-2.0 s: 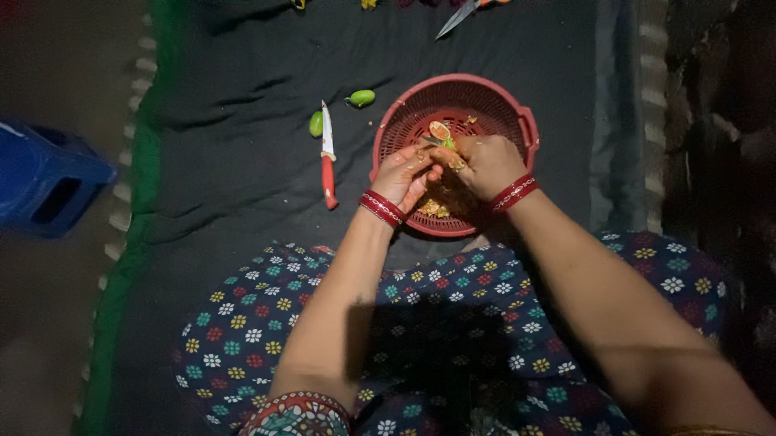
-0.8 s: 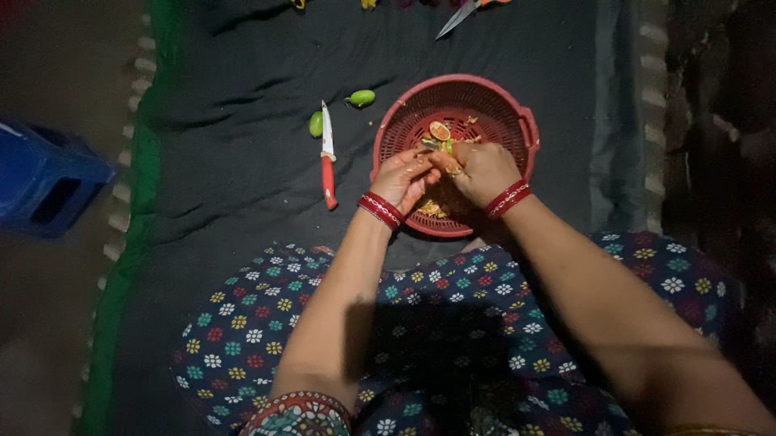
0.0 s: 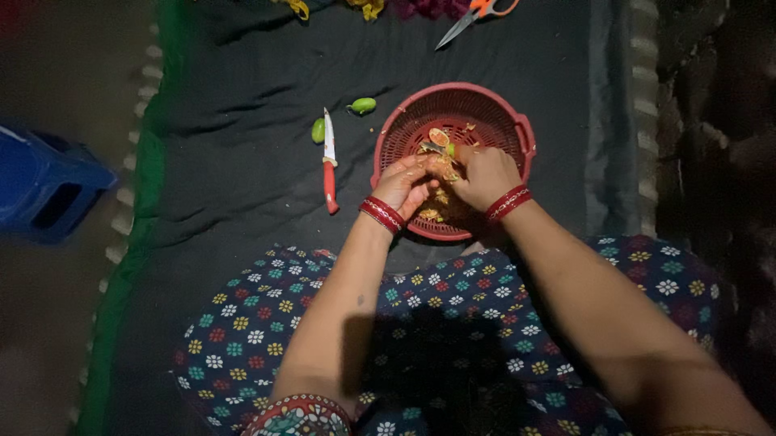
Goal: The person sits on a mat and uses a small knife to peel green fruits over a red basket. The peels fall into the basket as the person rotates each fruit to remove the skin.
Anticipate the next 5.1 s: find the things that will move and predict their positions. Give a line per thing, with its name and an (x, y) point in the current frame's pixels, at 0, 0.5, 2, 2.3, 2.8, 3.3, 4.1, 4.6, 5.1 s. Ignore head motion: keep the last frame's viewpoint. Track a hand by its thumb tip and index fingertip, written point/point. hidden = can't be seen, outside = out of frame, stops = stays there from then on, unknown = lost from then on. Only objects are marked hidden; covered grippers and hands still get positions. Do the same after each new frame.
small dark-handled knife: (441, 151) (437, 156) (435, 156) (439, 151) (443, 152) (442, 156) (441, 150) (438, 155) (430, 162)

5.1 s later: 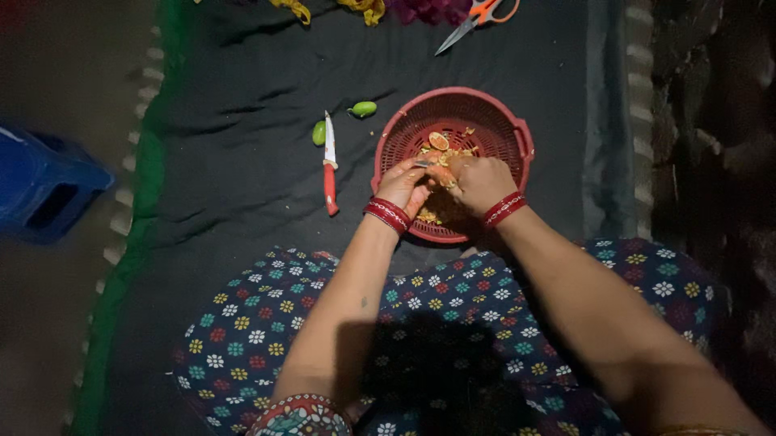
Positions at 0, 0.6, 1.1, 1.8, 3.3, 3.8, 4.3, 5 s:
small dark-handled knife: (430, 165) (439, 159) (438, 153) (462, 138) (459, 159) (453, 144) (452, 154) (447, 159)
green fruit half with orange flesh: (439, 142) (439, 142) (439, 142) (439, 141) (425, 164) (430, 168) (436, 162) (437, 162)
left hand: (428, 166)/(436, 156) (429, 176)/(438, 162) (431, 168)/(437, 164) (424, 161)/(433, 145) (418, 170)/(419, 157) (424, 173)/(428, 157) (426, 169)/(435, 156) (427, 171)/(434, 154)
right hand: (439, 177)/(457, 175) (435, 174)/(464, 168) (443, 160)/(458, 168) (483, 171)/(478, 148) (470, 166)/(479, 169) (455, 150)/(459, 157) (439, 171)/(457, 165) (437, 168)/(459, 171)

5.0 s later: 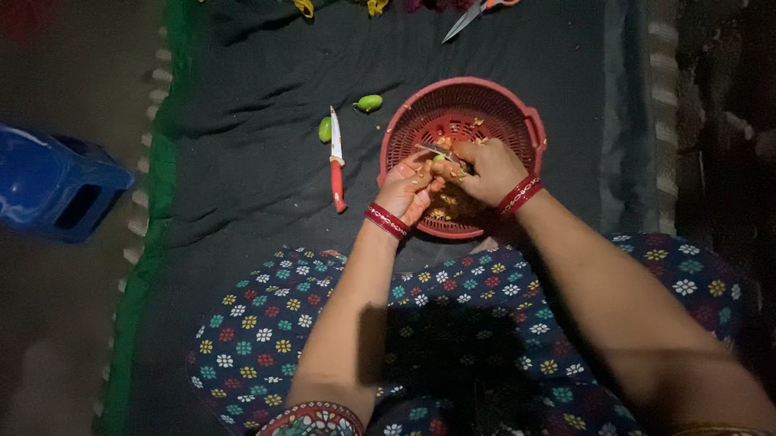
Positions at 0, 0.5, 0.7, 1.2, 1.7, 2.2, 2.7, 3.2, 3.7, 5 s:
small dark-handled knife: (449, 155) (436, 151) (432, 155) (452, 132) (458, 138) (461, 141) (457, 139) (452, 144) (452, 152) (450, 154)
left hand: (429, 168)/(437, 149) (428, 165)/(430, 154) (425, 166)/(426, 153) (428, 166)/(430, 150) (425, 160)/(428, 148) (426, 163)/(427, 151) (428, 161)/(425, 144) (423, 157)/(424, 138) (425, 157)/(427, 146) (425, 159)/(429, 142)
right hand: (438, 166)/(462, 168) (438, 162)/(448, 162) (444, 164)/(455, 163) (459, 134)/(464, 141) (449, 150)/(462, 151) (452, 158)/(462, 148) (443, 160)/(444, 149) (437, 166)/(445, 154) (434, 171)/(451, 164) (434, 165)/(452, 160)

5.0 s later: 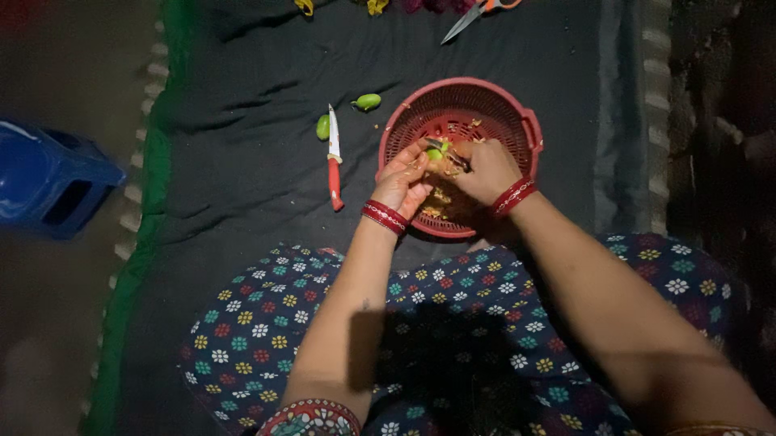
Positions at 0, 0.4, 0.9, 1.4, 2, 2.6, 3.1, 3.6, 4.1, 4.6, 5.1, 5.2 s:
left hand: (424, 158)/(429, 142) (430, 172)/(436, 148) (435, 172)/(441, 153) (433, 171)/(438, 153) (434, 169)/(439, 150) (434, 170)/(438, 151) (434, 176)/(439, 149) (434, 168)/(437, 150) (432, 172)/(435, 151) (433, 173)/(436, 153) (433, 169)/(435, 151) (433, 165)/(435, 150)

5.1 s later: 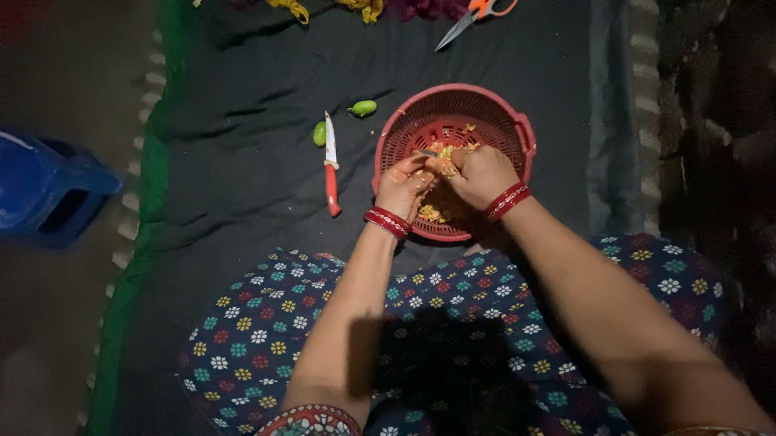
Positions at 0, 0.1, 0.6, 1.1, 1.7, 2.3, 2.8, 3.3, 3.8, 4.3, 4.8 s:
small dark-handled knife: (434, 154) (440, 152) (440, 154) (434, 157) (439, 149) (450, 154) (450, 153) (449, 156) (442, 162) (430, 168) (447, 151)
right hand: (434, 163)/(458, 172) (438, 163)/(456, 168) (432, 168)/(456, 166) (436, 166)/(459, 170) (440, 159)/(452, 165) (433, 174)/(450, 163) (431, 172)/(448, 156) (436, 171)/(454, 161) (440, 177)/(458, 167) (437, 176)/(457, 171) (446, 164)/(465, 159)

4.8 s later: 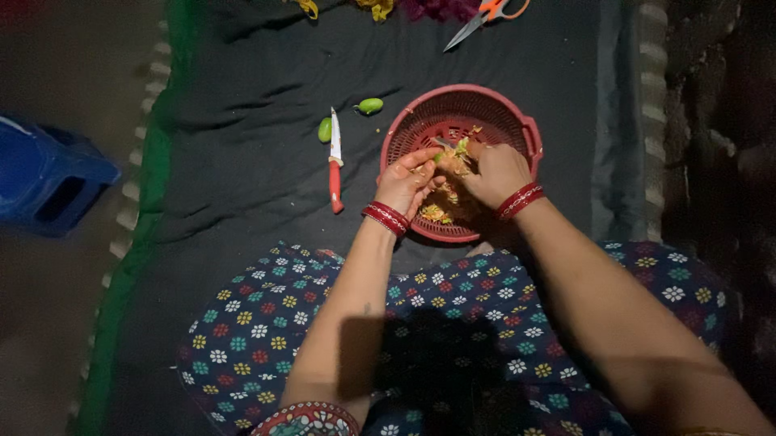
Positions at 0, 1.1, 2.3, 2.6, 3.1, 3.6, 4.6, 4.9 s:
right hand: (451, 164)/(470, 159) (449, 166)/(462, 161) (441, 166)/(465, 163) (439, 166)/(456, 160) (435, 166)/(460, 160) (437, 164)/(460, 170) stops

